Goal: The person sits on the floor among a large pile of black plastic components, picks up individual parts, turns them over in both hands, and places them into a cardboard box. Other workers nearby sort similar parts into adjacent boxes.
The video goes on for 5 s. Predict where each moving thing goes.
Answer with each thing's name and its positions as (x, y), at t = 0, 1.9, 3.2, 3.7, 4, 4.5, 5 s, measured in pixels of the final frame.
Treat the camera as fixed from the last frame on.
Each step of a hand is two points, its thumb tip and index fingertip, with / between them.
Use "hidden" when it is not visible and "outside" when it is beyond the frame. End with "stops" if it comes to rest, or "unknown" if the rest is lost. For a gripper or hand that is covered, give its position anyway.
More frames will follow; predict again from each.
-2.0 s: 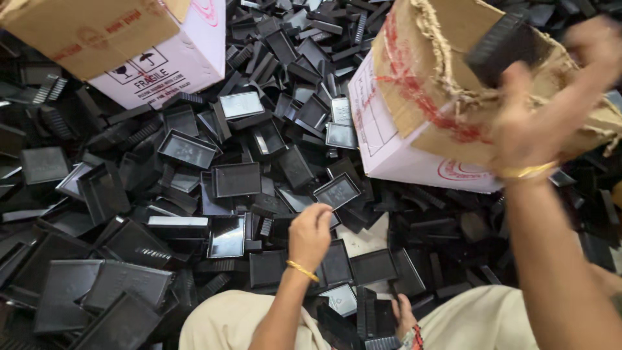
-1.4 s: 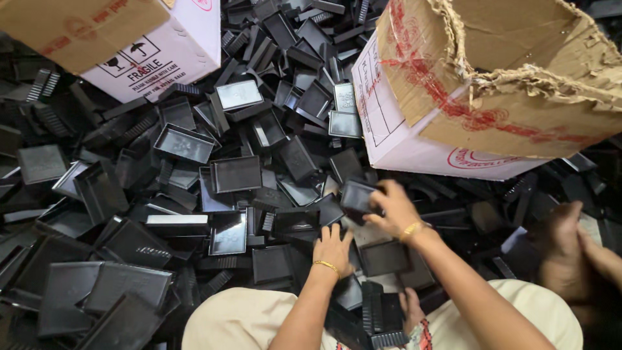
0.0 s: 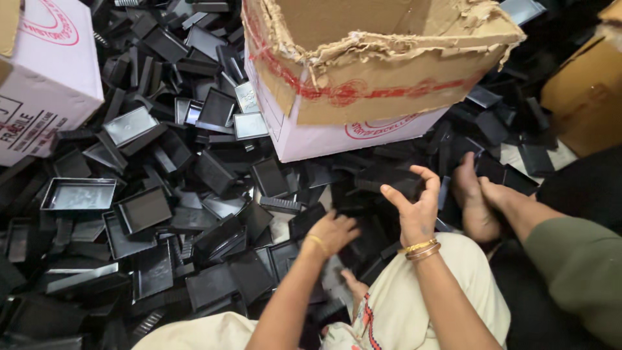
stack of black plastic cases: hidden hidden hidden (236, 339) (248, 332) (265, 323) (174, 30)
black plastic tray: hidden hidden hidden hidden hidden (478, 120) (476, 209)
left hand: (347, 237)/(356, 232) (262, 336)/(241, 313) (306, 333)/(301, 300) outside/(264, 300) outside/(258, 313) outside/(245, 295) (276, 127)/(155, 47)

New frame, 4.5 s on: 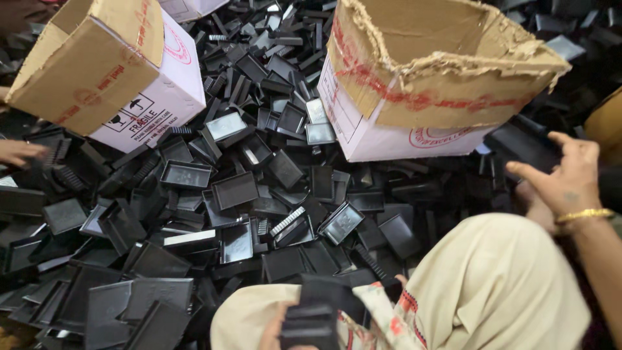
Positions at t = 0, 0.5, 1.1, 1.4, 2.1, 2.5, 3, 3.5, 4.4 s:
stack of black plastic cases: (316, 316) (341, 46) hidden hidden hidden hidden hidden hidden hidden
black plastic tray: (525, 144) (526, 223) hidden hidden (440, 133) (373, 185) (381, 198) (367, 200) (348, 232)
black ribbed plastic lid: hidden hidden hidden hidden hidden hidden hidden (314, 267) (335, 234)
shallow black plastic tray: (235, 191) (235, 191) (235, 191) (235, 191) (235, 191) (229, 198) (246, 219) (246, 219) hidden
left hand: (311, 341)/(297, 289) (384, 118)/(336, 55) (338, 206)/(331, 184) (332, 261)/(330, 240) (330, 252)/(325, 246) (259, 220)/(244, 204) (296, 211)/(300, 199) (312, 281)/(300, 260) (346, 236)/(335, 223)
right hand: (500, 173)/(540, 140) (511, 243)/(551, 209) (509, 324)/(541, 278) (468, 343)/(438, 292) (434, 165)/(444, 102) (365, 210)/(384, 169) (365, 207)/(394, 174) (362, 211)/(383, 179) (351, 257)/(342, 216)

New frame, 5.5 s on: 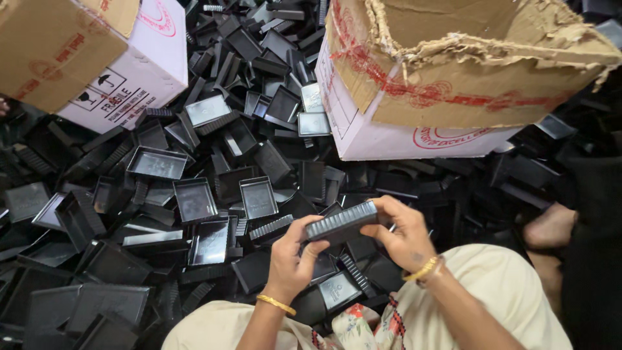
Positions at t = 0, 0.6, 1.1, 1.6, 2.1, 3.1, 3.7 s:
black ribbed plastic lid: hidden hidden (296, 200) (355, 226) (356, 225) hidden hidden
black plastic tray: hidden hidden (393, 190) (380, 233) (370, 224) hidden hidden
left hand: (326, 238)/(319, 216) (344, 240)/(354, 206) (292, 190)/(276, 194) (368, 240)/(342, 227) (370, 249)/(346, 209) (332, 227)/(327, 208) (334, 260)/(350, 220)
right hand: (364, 224)/(362, 201) (384, 201)/(387, 180) (374, 219)/(374, 194) (389, 209)/(363, 199) (379, 220)/(371, 192) (500, 32)/(515, 15) (391, 204)/(392, 179)

